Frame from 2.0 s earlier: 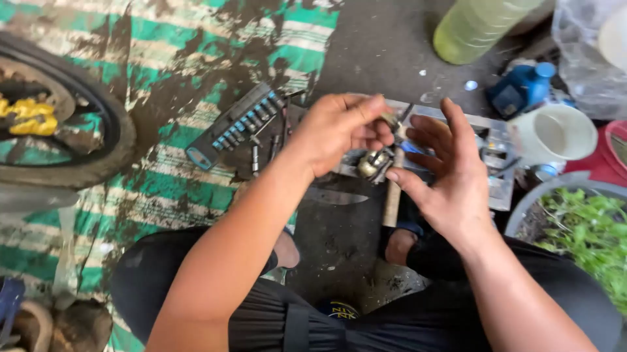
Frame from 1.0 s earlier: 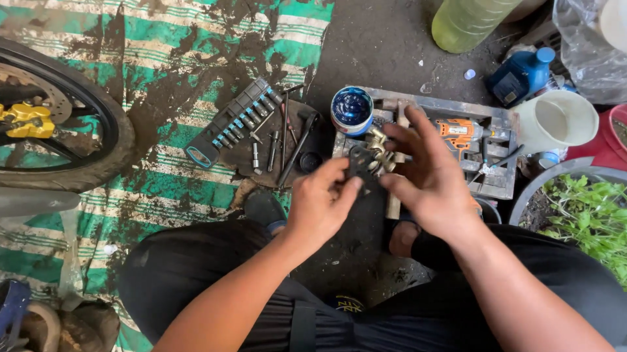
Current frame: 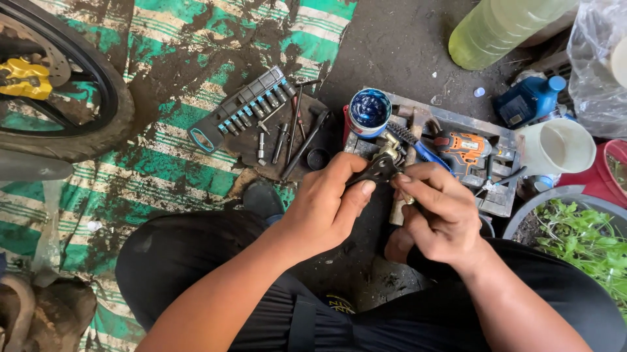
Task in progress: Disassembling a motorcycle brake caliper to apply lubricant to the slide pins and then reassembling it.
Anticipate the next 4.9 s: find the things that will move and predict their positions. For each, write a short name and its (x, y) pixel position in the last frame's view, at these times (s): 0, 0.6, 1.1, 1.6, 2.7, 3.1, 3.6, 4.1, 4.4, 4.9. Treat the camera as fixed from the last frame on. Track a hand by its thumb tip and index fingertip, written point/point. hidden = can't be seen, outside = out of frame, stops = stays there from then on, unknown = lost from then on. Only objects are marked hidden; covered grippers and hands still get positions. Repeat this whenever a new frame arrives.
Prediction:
dark metal caliper bracket with slide pins: (375, 170) (328, 127) (303, 116) (294, 117) (320, 132) (348, 152) (354, 155) (361, 156) stops
left hand: (367, 182)/(367, 176) (324, 146)/(321, 134) (300, 132)/(298, 126) (292, 127)/(292, 126) (316, 144)/(316, 132) (341, 159)/(337, 153) (350, 164)/(344, 158) (354, 168)/(347, 157) (355, 166)/(347, 155) (357, 167)/(352, 155)
right hand: (403, 207)/(395, 184) (390, 191)/(379, 165) (408, 118)/(392, 113) (398, 102)/(382, 100) (420, 178)/(400, 143) (424, 225)/(401, 162) (399, 206)/(379, 171) (387, 201)/(377, 161) (393, 207)/(389, 155) (385, 196)/(383, 158)

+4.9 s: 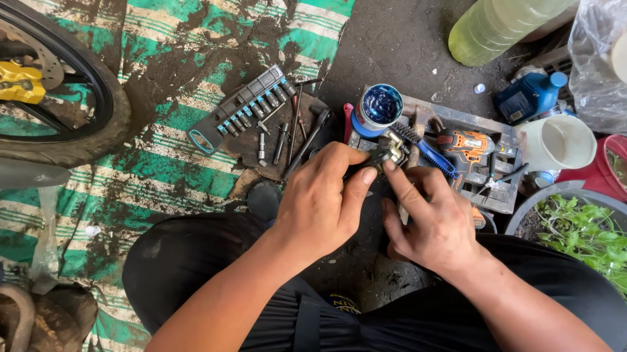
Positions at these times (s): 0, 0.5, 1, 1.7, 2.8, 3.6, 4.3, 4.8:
dark metal caliper bracket with slide pins: (374, 159) (383, 173) (371, 162) (376, 173) (390, 179) (371, 180) (370, 186) (366, 183)
left hand: (367, 172)/(361, 159) (376, 181)/(374, 171) (360, 169)/(363, 158) (366, 182)/(368, 169) (371, 178)/(382, 164) (374, 189)/(369, 177) (375, 194)/(371, 183) (371, 187)/(365, 179)
right hand: (390, 200)/(389, 161) (435, 219)/(404, 178) (423, 208)/(401, 175) (419, 213)/(383, 196) (441, 223)/(397, 188) (416, 228)/(410, 157) (412, 217)/(407, 160) (415, 199)/(415, 156)

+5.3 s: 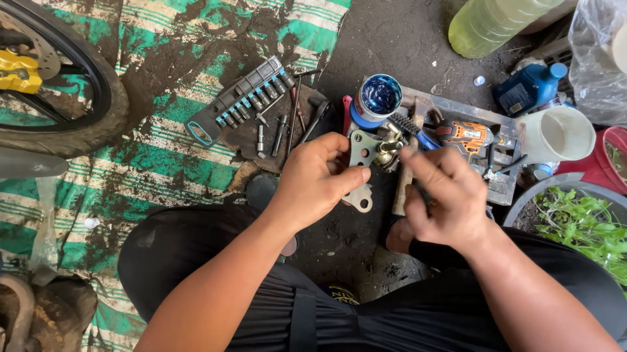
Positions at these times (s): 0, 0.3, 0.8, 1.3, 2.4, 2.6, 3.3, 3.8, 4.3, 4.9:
gold brake caliper body: (391, 144) (391, 144) (391, 144) (391, 144) (391, 144) (391, 144) (392, 154) (386, 169) (359, 178) (347, 180)
dark metal caliper bracket with slide pins: (361, 168) (360, 169) (360, 164) (370, 147) (353, 163) (377, 172) (595, 127) (588, 126) (470, 149) (408, 159)
left hand: (364, 172)/(359, 166) (364, 172)/(357, 166) (358, 169)/(350, 162) (355, 157)/(366, 152) (356, 154)/(353, 149) (379, 172)/(373, 163) (394, 152)/(374, 148) (381, 157)/(378, 151) (343, 144)/(375, 152) (321, 144)/(366, 156)
right hand: (411, 184)/(400, 150) (442, 209)/(410, 132) (412, 213)/(397, 143) (399, 199)/(393, 145) (381, 188)/(386, 155) (389, 178)/(396, 139) (612, 134)/outside (595, 131)/outside (467, 178)/(509, 103) (417, 180)/(445, 119)

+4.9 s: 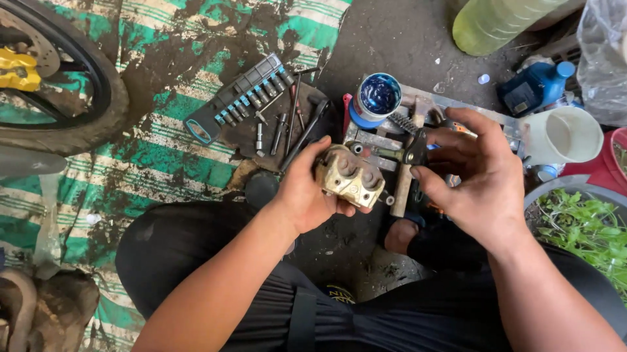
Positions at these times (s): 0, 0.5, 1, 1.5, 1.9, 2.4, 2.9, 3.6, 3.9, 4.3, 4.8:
gold brake caliper body: (351, 177) (357, 185) (359, 188) (360, 191) (360, 193) (358, 191) (357, 192) (352, 188) (352, 188) (351, 186) (351, 176)
dark metal caliper bracket with slide pins: (413, 156) (404, 165) (404, 164) (402, 170) (397, 171) (396, 178) (399, 181) (393, 177) (392, 176) (391, 174) (387, 167)
left hand: (324, 140)/(370, 153) (333, 148)/(368, 171) (333, 153)/(368, 162) (337, 157)/(369, 164) (335, 157)/(367, 178) (330, 154)/(364, 171) (330, 152)/(365, 171) (326, 149)/(358, 168) (325, 148)/(358, 167) (323, 147)/(360, 165) (325, 146)/(362, 163)
right hand: (422, 178)/(451, 116) (408, 190)/(439, 134) (407, 189)/(441, 133) (408, 189)/(447, 139) (403, 195)/(436, 141) (408, 201)/(431, 138) (416, 195)/(431, 130) (416, 206)/(424, 128) (412, 206)/(421, 130) (414, 204)/(413, 131) (411, 193)/(408, 130)

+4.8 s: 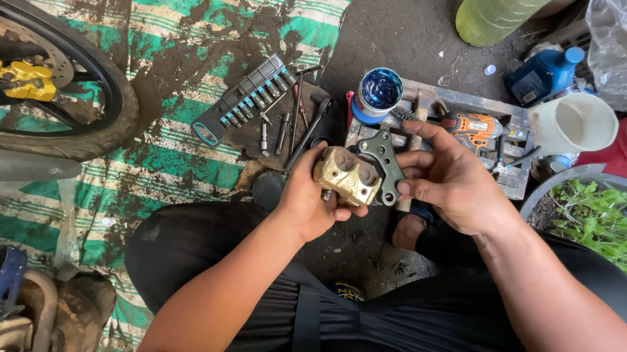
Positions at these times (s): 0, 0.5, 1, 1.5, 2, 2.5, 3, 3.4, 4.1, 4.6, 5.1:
gold brake caliper body: (347, 175) (345, 174) (339, 178) (342, 188) (347, 196) (338, 177) (344, 174) (348, 176) (346, 174) stops
dark metal caliper bracket with slide pins: (383, 164) (381, 163) (383, 165) (387, 172) (388, 179) (375, 155) (370, 153) (368, 157) (366, 153) stops
left hand: (320, 146)/(359, 162) (321, 147)/(356, 164) (317, 145)/(333, 154) (320, 154)/(342, 163) (325, 160)/(350, 168) (310, 146)/(330, 155) (314, 146)/(334, 150) (315, 148)/(336, 148) (315, 146)/(338, 149) (313, 145)/(327, 150) (314, 142)/(326, 149)
right hand: (407, 190)/(404, 127) (407, 188)/(399, 133) (410, 191)/(401, 134) (400, 178)/(401, 143) (401, 183)/(402, 142) (395, 209)/(413, 160) (384, 207)/(397, 164) (388, 209)/(395, 155) (390, 209)/(388, 159) (379, 204)/(386, 171) (383, 201)/(377, 170)

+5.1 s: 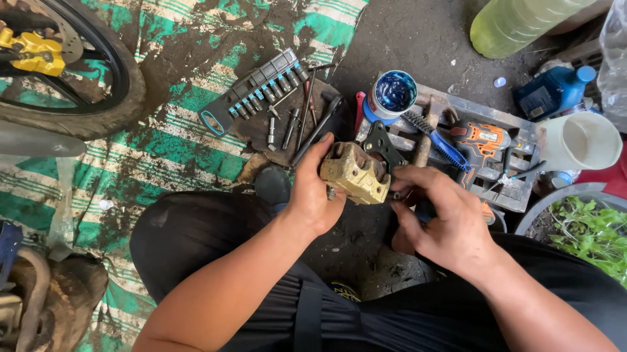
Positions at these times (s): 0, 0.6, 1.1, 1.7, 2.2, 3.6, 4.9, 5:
gold brake caliper body: (356, 173) (355, 171) (356, 172) (356, 173) (355, 173) (356, 172) (344, 185) (345, 187)
left hand: (330, 136)/(341, 144) (330, 136)/(340, 142) (329, 136)/(340, 145) (329, 138)/(341, 143) (331, 137)/(341, 142) (331, 139)/(340, 142) (314, 142)/(350, 141) (316, 143)/(351, 146)
right hand: (396, 200)/(395, 169) (395, 199)/(395, 171) (394, 200)/(393, 171) (391, 202)/(396, 170) (390, 199)/(397, 173) (395, 211)/(415, 156) (415, 255)/(384, 201) (414, 253)/(388, 203)

